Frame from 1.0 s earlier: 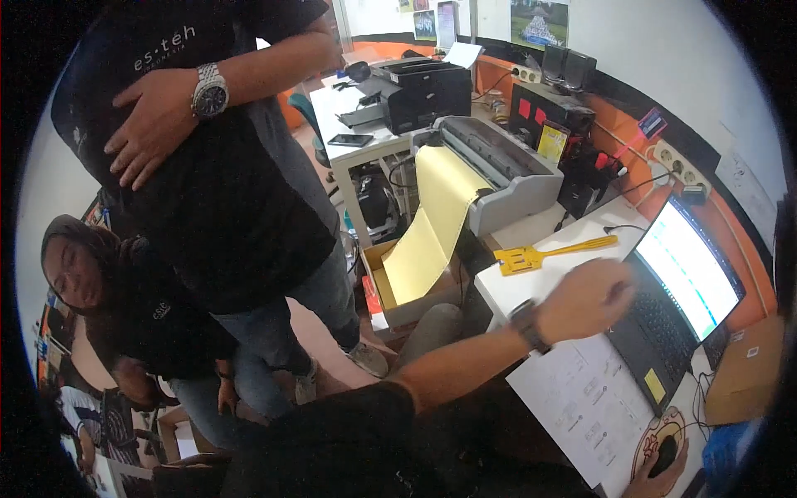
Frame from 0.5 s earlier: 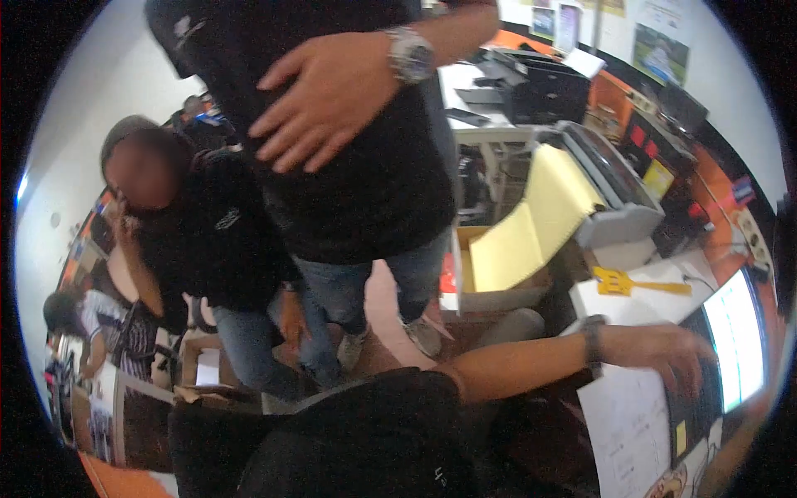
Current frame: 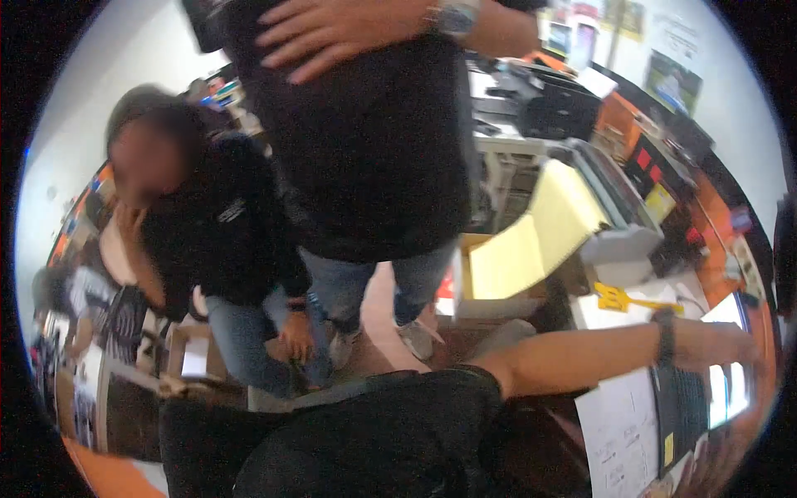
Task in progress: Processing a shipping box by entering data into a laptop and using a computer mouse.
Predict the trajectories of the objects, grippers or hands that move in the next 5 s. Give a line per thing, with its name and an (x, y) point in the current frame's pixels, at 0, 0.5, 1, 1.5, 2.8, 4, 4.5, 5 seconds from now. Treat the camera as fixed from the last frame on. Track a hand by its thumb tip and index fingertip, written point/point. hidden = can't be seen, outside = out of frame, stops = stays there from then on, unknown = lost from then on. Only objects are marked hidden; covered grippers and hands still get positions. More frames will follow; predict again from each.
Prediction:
left hand: (728, 378)/(739, 372) (666, 358)/(677, 339) (651, 353)/(663, 341) (653, 339)/(664, 324) (652, 351)/(655, 351) (650, 361)/(663, 354) stops

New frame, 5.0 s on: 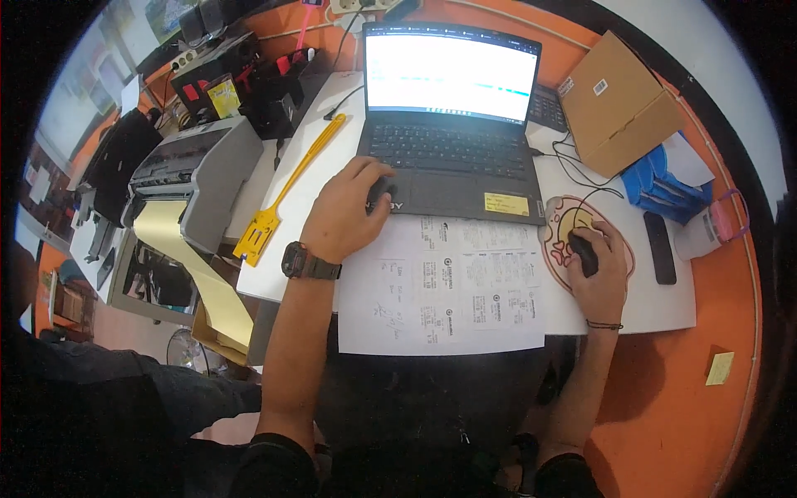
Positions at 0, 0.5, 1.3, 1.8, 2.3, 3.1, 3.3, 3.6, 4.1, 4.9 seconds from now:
left hand: (382, 197)/(386, 174) (385, 198)/(388, 174) (386, 197)/(387, 174) (385, 197)/(388, 170) (385, 200)/(387, 169) (386, 199)/(389, 167) (385, 199)/(388, 168) (387, 200)/(388, 168) (385, 200)/(386, 169) (425, 179)/(412, 150)

